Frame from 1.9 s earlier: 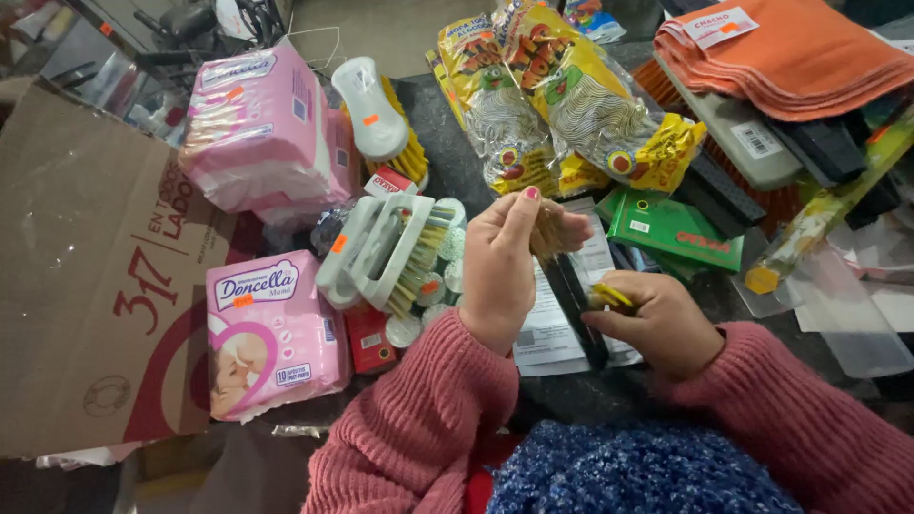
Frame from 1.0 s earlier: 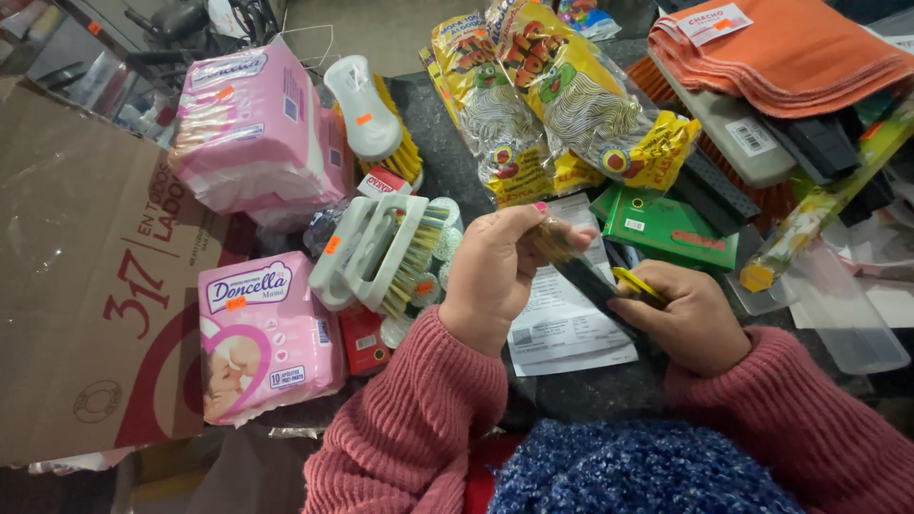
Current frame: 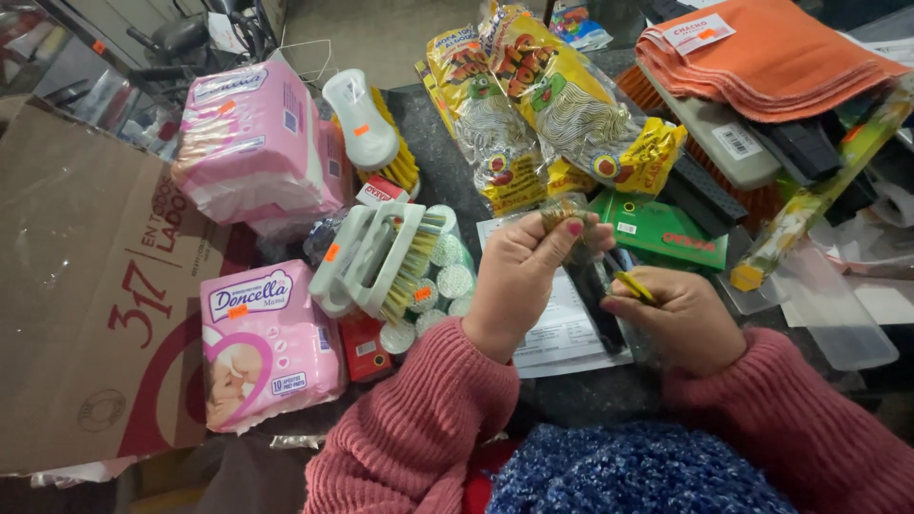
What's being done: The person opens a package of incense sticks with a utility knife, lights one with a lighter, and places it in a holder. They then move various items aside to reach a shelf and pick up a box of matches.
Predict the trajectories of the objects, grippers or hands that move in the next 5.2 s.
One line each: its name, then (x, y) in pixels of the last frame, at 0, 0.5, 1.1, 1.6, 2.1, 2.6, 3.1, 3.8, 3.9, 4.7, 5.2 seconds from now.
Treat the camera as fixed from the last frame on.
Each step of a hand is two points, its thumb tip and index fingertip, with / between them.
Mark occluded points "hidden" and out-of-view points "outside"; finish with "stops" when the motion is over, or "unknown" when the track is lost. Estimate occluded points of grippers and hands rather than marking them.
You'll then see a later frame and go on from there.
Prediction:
bundle of dark incense sticks in clear sleeve: (588, 286) (588, 293) (593, 304) (593, 303) (597, 307) (607, 320) (602, 321) (595, 340) (595, 341) (580, 277) (590, 273)
yellow utility knife: (634, 287) (609, 180) (583, 142) (585, 135) (587, 104) (580, 0) hidden hidden hidden outside (672, 299)
single incense stick: hidden hidden (571, 219) (569, 217) (572, 212) (569, 172) hidden hidden hidden (749, 206) (761, 199)
left hand: (571, 223)/(594, 222) (581, 231)/(598, 237) (585, 238)/(604, 237) (585, 235)/(605, 234) (591, 239)/(608, 241) (606, 255)/(621, 259) (600, 249)/(570, 177) (598, 250)/(605, 238) (600, 255)/(607, 250) (508, 205)/(522, 201) (501, 209)/(513, 197)
right hand: (611, 307)/(618, 306) (587, 215)/(583, 208) (574, 191)/(581, 193) (568, 187)/(573, 191) (567, 167)/(567, 166) (537, 40)/(552, 47) unknown

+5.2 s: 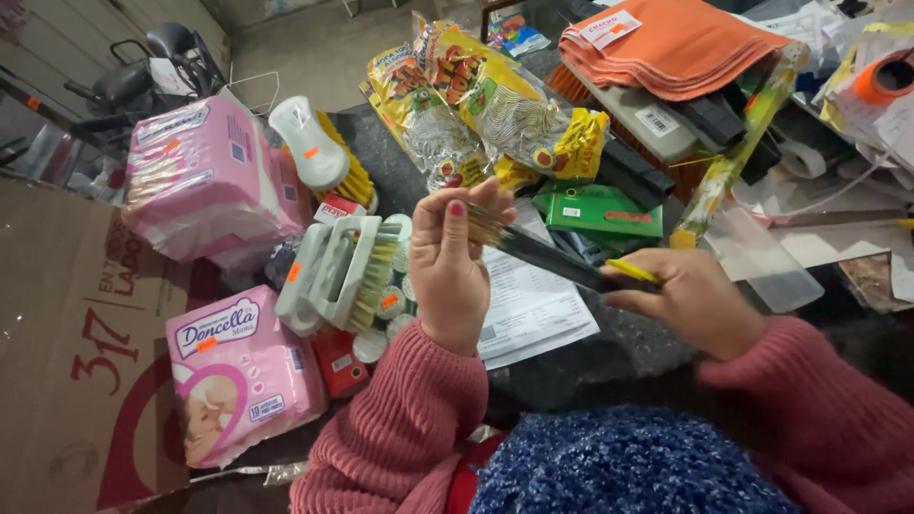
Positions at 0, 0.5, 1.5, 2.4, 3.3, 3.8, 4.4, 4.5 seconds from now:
bundle of dark incense sticks in clear sleeve: (550, 258) (561, 295) (549, 287) (635, 171) (667, 211) (649, 185) (624, 173) (623, 173)
yellow utility knife: (633, 271) (621, 266) (571, 288) stops
long yellow-green incense box: (738, 150) (738, 150) (738, 150) (718, 149) (846, 102) outside (911, 129) (909, 128)
left hand: (453, 210)/(463, 196) (540, 228)/(556, 214) (462, 216)/(486, 225) (526, 228)/(546, 212) (523, 252)/(540, 233) (527, 240)/(543, 219) (523, 236)/(536, 216) (521, 236)/(535, 217)
right hand: (612, 300)/(608, 276) (595, 289)/(595, 287) (580, 320)/(562, 278) (703, 171)/(756, 167) (866, 106)/(836, 105) outside/(888, 53) (860, 135)/outside (854, 134)/(912, 110)

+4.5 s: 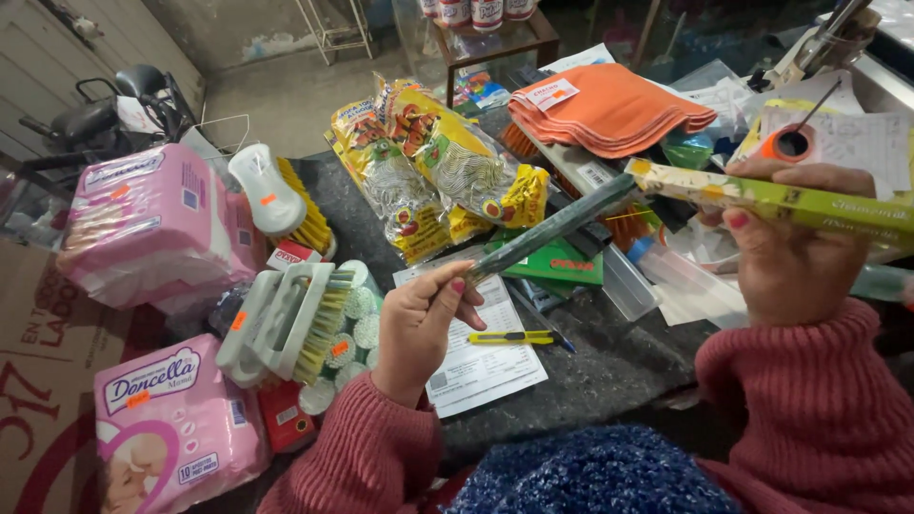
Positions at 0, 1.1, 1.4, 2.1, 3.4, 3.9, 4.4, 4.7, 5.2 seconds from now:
bundle of dark incense sticks in clear sleeve: (551, 228) (538, 255) (487, 290) hidden hidden hidden hidden hidden hidden
long yellow-green incense box: (778, 203) (729, 169) (652, 202) (627, 224) (593, 241) stops
left hand: (457, 285)/(471, 267) (455, 277)/(478, 276) (477, 284)/(494, 281) (494, 305)/(499, 287) (495, 310)/(489, 281) (495, 315)/(493, 291) (496, 315)/(492, 295) (496, 314)/(490, 300) (500, 315)/(498, 292)
right hand: (736, 205)/(780, 187) (699, 197)/(690, 178) (612, 238)/(598, 224) (602, 243)/(586, 235) (577, 260)/(558, 256) stops

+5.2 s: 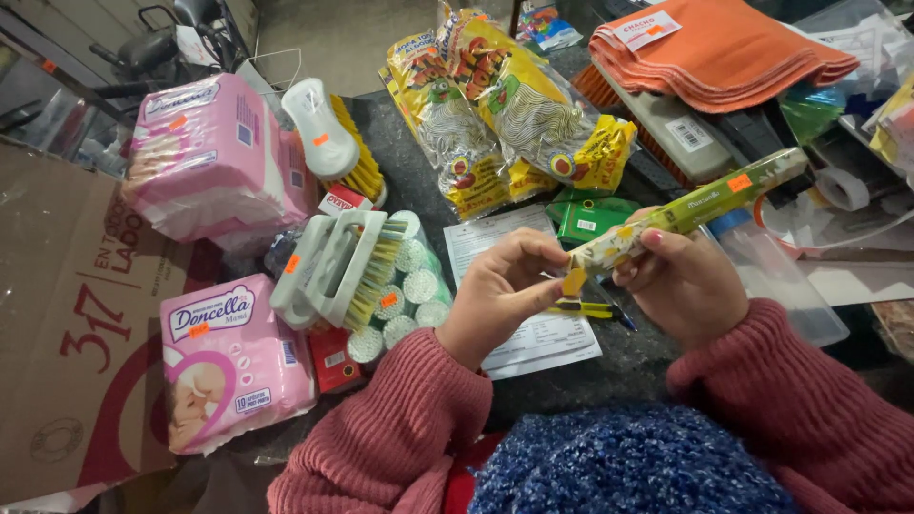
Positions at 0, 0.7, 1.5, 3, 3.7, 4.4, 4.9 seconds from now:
long yellow-green incense box: (685, 213) (690, 217) (583, 197) (535, 249) (524, 247) (515, 245) (511, 243)
left hand: (560, 285)/(560, 260) (565, 292)/(574, 275) (587, 336)/(618, 287) (603, 327)/(592, 270) (585, 305)/(581, 291) (565, 289)/(562, 288) (556, 279)/(558, 276)
right hand: (651, 234)/(633, 230) (656, 235)/(637, 227) (596, 261)/(583, 238) (609, 296)/(602, 287) (806, 259)/(788, 246) (847, 277)/(851, 273) (854, 285)/(857, 279)

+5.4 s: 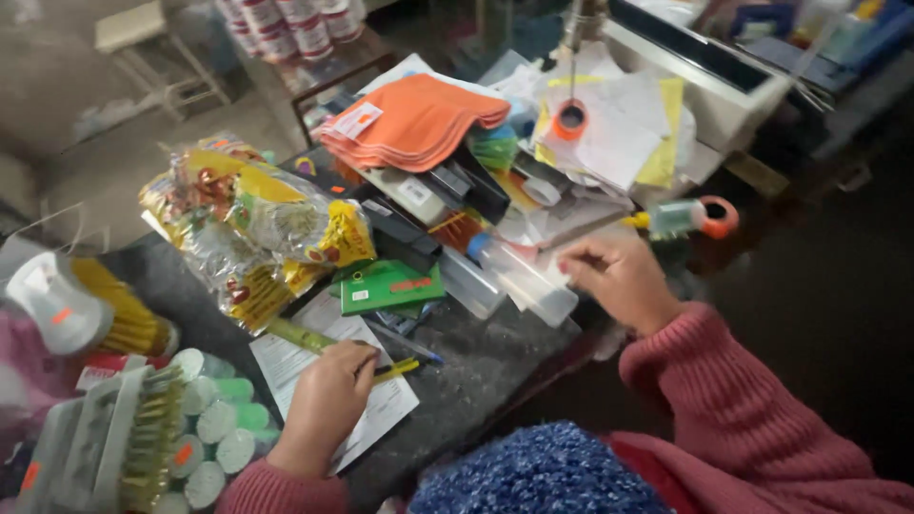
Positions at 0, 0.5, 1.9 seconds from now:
right hand: (568, 264)/(567, 261) (602, 126)/(602, 126) (629, 72)/(622, 78)

